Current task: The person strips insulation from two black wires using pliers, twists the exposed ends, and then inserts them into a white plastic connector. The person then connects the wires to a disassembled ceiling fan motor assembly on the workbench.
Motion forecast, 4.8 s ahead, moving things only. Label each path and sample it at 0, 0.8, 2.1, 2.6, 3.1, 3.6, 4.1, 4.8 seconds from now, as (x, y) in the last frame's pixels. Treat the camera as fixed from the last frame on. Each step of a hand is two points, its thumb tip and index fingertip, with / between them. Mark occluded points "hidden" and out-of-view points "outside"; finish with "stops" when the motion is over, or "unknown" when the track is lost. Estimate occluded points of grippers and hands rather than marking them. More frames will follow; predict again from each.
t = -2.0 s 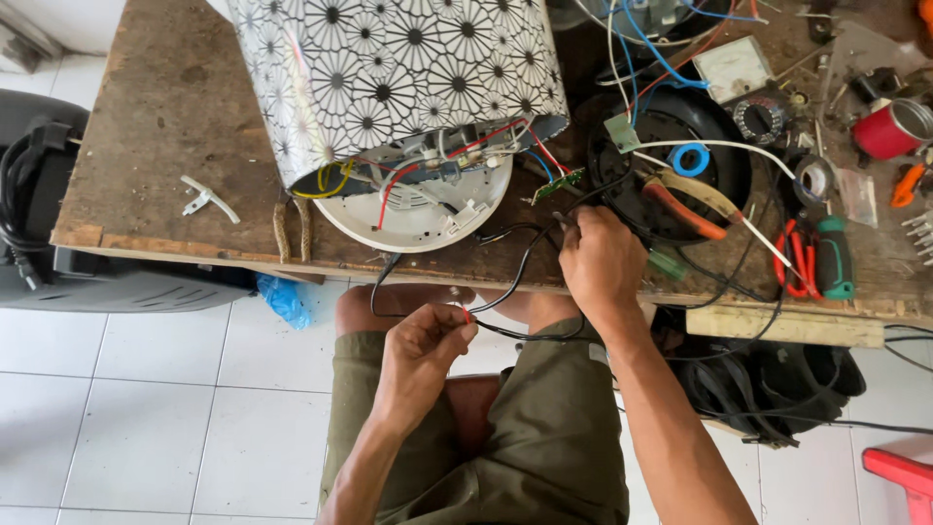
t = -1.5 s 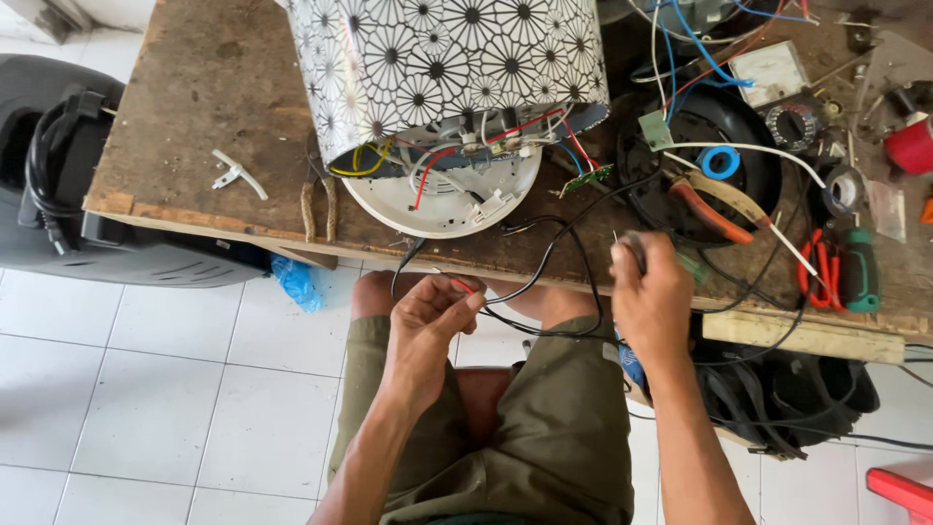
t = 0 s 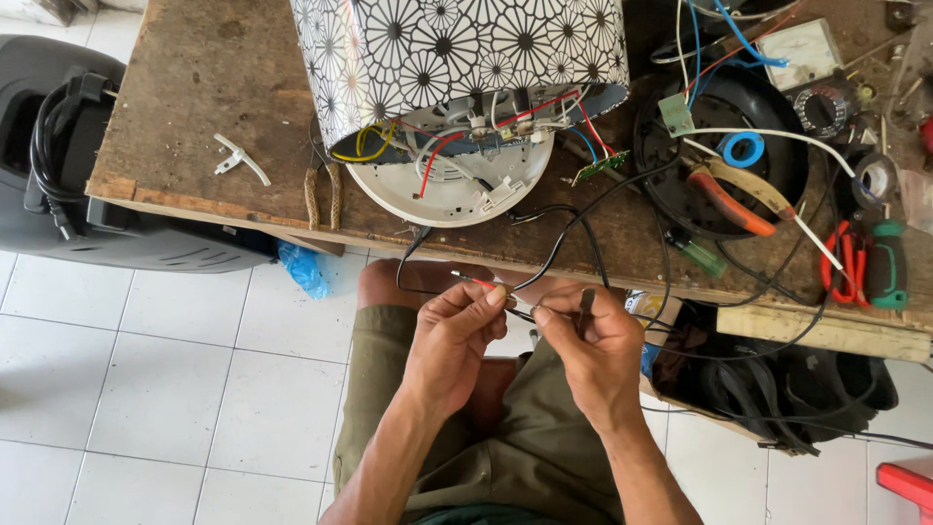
short red wire with thermal fuse: (483, 286) (491, 292) (531, 317) (527, 314) (499, 293) (482, 287) (488, 280) (386, 286)
small grey cutter blade: (586, 306) (544, 309) (558, 288) (549, 281) (608, 225) hidden hidden hidden
left hand: (499, 293)/(500, 302) (509, 301)/(506, 302) (519, 326)/(522, 325) (514, 323)/(519, 324) (483, 315)/(488, 316) (468, 308)/(471, 312) (474, 299)/(473, 303) (377, 306)/(381, 311)
right hand: (537, 312)/(546, 306) (517, 298)/(512, 293) (538, 307)/(535, 307) (532, 308)/(528, 301) (605, 237)/(597, 227) (600, 219)/(607, 203) (669, 231)/(686, 215) (642, 222)/(655, 207)

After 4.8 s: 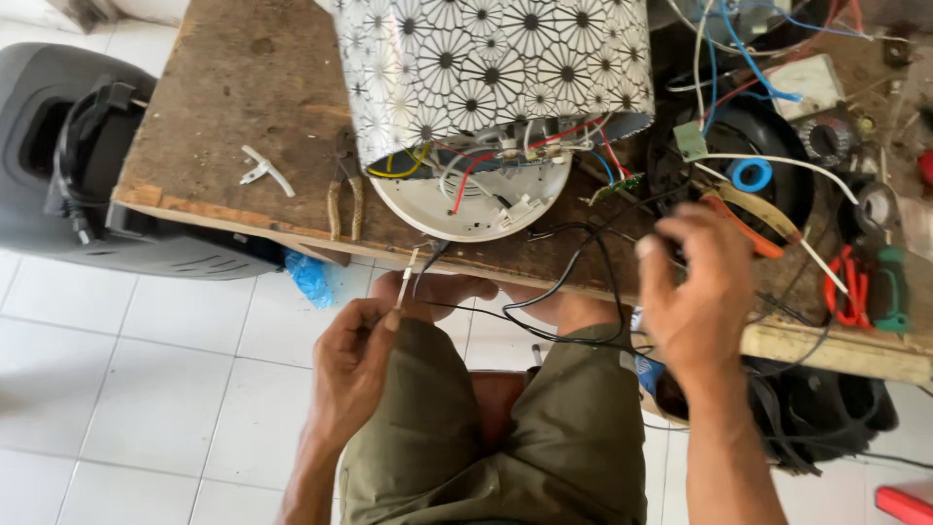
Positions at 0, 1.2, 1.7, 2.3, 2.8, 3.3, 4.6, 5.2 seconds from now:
short red wire with thermal fuse: (401, 296) (522, 288) (524, 289) (532, 299) (543, 322) (563, 331) stops
red and cream handled cutting pliers: (746, 219) (559, 351) (561, 351) (570, 351) (583, 347) (610, 298) (603, 299) (598, 311)
left hand: (392, 316)/(396, 320) (506, 309)/(505, 308) (506, 305)/(513, 295) (515, 313)/(511, 320) (525, 330)/(524, 339) (540, 343)/(539, 348) (544, 346)/(546, 347) (540, 346)/(539, 353)
right hand: (654, 238)/(667, 224) (541, 378)/(548, 379) (540, 371)/(563, 380) (548, 373)/(559, 371) (568, 365)/(579, 348) (565, 328)/(576, 331) (565, 324)/(576, 338) (558, 330)/(553, 326)

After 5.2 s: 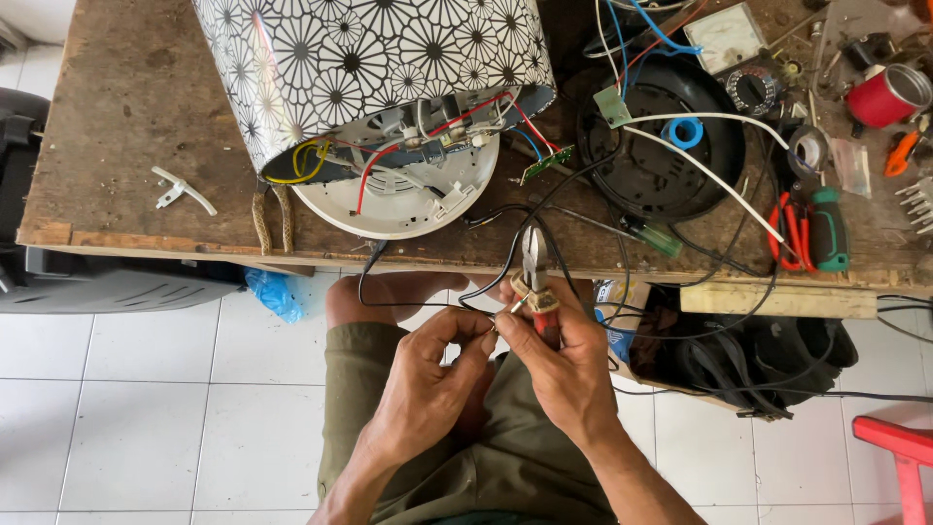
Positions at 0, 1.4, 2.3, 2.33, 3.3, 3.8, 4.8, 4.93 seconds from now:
short red wire with thermal fuse: (503, 318) (445, 300) (337, 308) (316, 309) (242, 335) (399, 301) (416, 280) (418, 280)
red and cream handled cutting pliers: (536, 295) (595, 222) (569, 195) (567, 195) (581, 211) stops
tan handled slip-joint pliers: (271, 209) (271, 209) (271, 209) (271, 209) (333, 272) (442, 338) (450, 321) (451, 321)
left hand: (488, 337)/(489, 344) (435, 318)/(438, 320) (332, 330)/(340, 328) (312, 334)/(321, 332) (235, 356)/(250, 356) (384, 318)/(388, 319) (379, 305)/(390, 304) (379, 307)/(394, 304)
right hand: (503, 318)/(500, 315) (573, 241)/(609, 247) (556, 228)/(568, 206) (553, 227)/(567, 202) (358, 287)/(363, 276) (429, 357)/(461, 369) (439, 334)/(479, 354) (441, 333)/(478, 353)

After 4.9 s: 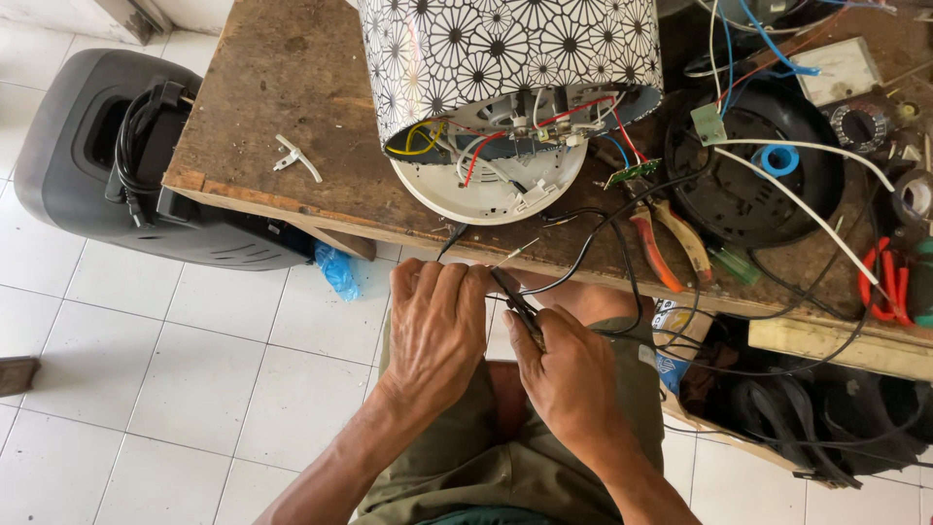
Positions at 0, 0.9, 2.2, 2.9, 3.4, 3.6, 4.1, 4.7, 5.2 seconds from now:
short red wire with thermal fuse: (504, 261) (528, 285) (536, 273) (593, 388) (583, 375) (585, 371) (574, 377) (556, 351) (560, 338)
tan handled slip-joint pliers: (522, 309) (559, 314) (570, 299) (619, 423) (610, 402) (614, 399) (601, 408) (570, 387) (605, 316)
left hand: (465, 280)/(479, 280) (511, 302)/(513, 317) (537, 327)/(505, 274) (679, 491)/(631, 443) (657, 441)/(636, 430) (659, 436)/(639, 426) (645, 432)/(626, 422) (537, 360)/(541, 355) (540, 360)/(545, 358)
right hand: (510, 319)/(541, 345) (544, 330)/(559, 318) (539, 299)/(558, 327) (588, 420)/(593, 454) (573, 406)/(578, 431) (575, 405)/(588, 433) (566, 416)/(564, 412) (549, 386)/(577, 413) (565, 337)/(565, 338)

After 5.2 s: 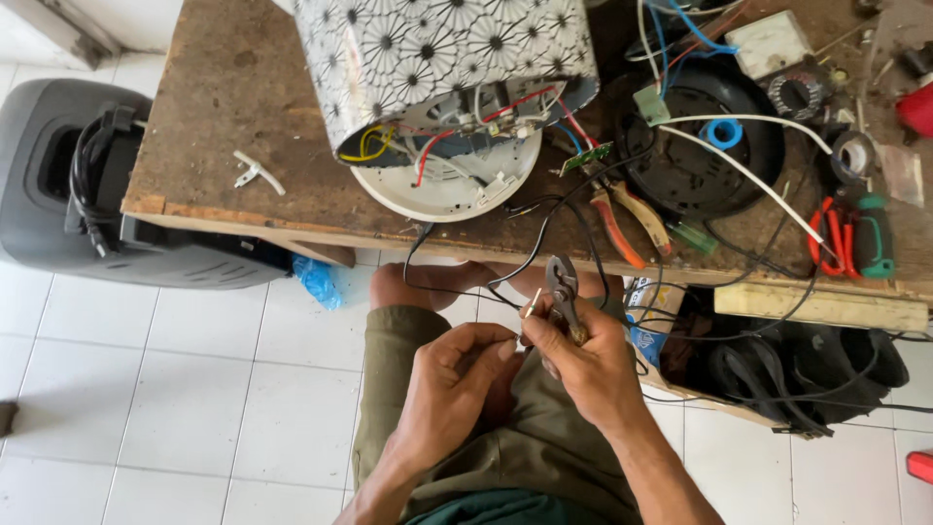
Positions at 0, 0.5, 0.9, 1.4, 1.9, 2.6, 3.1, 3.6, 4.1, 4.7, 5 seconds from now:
short red wire with thermal fuse: (525, 324) (524, 335) (520, 336) (524, 330) (514, 312) (497, 316) (501, 324) (506, 317) (514, 329) (493, 300) (510, 282)
tan handled slip-joint pliers: (564, 298) (575, 288) (574, 278) (569, 286) (552, 283) (542, 299) (550, 299) (557, 292) (564, 319) (692, 270) (780, 251)
left hand: (507, 347)/(513, 344) (513, 348)/(515, 364) (514, 352)/(513, 366) (514, 343)/(515, 349) (510, 326)/(517, 327) (492, 304)/(487, 307) (494, 311)/(498, 322) (494, 315)/(494, 318) (501, 326)/(505, 317) (480, 314)/(484, 318) (492, 301)/(496, 308)
right hand: (529, 322)/(530, 323) (531, 311)/(536, 321) (532, 306)/(541, 302) (527, 309)/(536, 322) (515, 302)/(528, 317) (503, 325)/(511, 307) (513, 325)/(517, 309) (525, 316)/(527, 298) (531, 332)/(529, 326) (654, 292)/(667, 268) (746, 251)/(790, 227)

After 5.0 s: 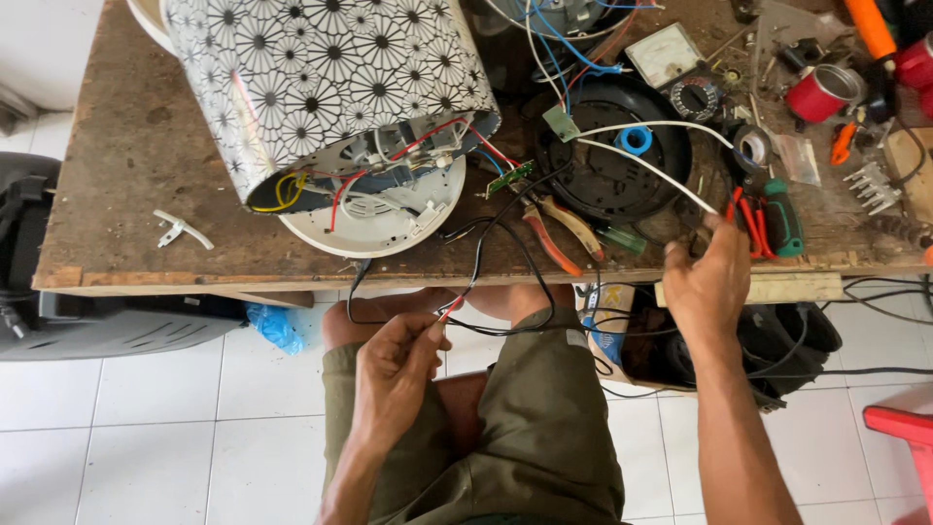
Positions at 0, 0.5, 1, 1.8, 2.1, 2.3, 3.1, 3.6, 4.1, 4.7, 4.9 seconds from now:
short red wire with thermal fuse: (452, 308) (464, 304) (447, 304) (460, 295) (463, 292) (465, 294) (465, 295) (463, 295) (471, 297) (452, 311) (459, 305)
red and cream handled cutting pliers: (551, 223) (541, 219) (556, 233) (623, 290) (552, 323) (514, 341) (513, 337) (512, 350) (506, 359) (528, 340) (578, 289)
tan handled slip-joint pliers: (700, 245) (680, 238) stops
left hand: (436, 329)/(442, 335) (446, 326)/(456, 323) (430, 326)/(437, 326) (447, 314)/(451, 316) (446, 314)/(452, 314) (445, 317)/(451, 310) (445, 322)/(451, 309) (441, 326)/(458, 309) (456, 333)/(470, 316) (446, 320)/(451, 323) (443, 322)/(453, 317)
right hand: (675, 247)/(709, 220) (535, 255)/(558, 241) (577, 243)/(574, 248) (602, 333)/(595, 310) (555, 381)/(542, 370) (505, 374)/(511, 351) (506, 358)/(516, 331) (488, 380)/(517, 358) (475, 379)/(502, 373) (506, 363)/(526, 347) (563, 303)/(599, 276)

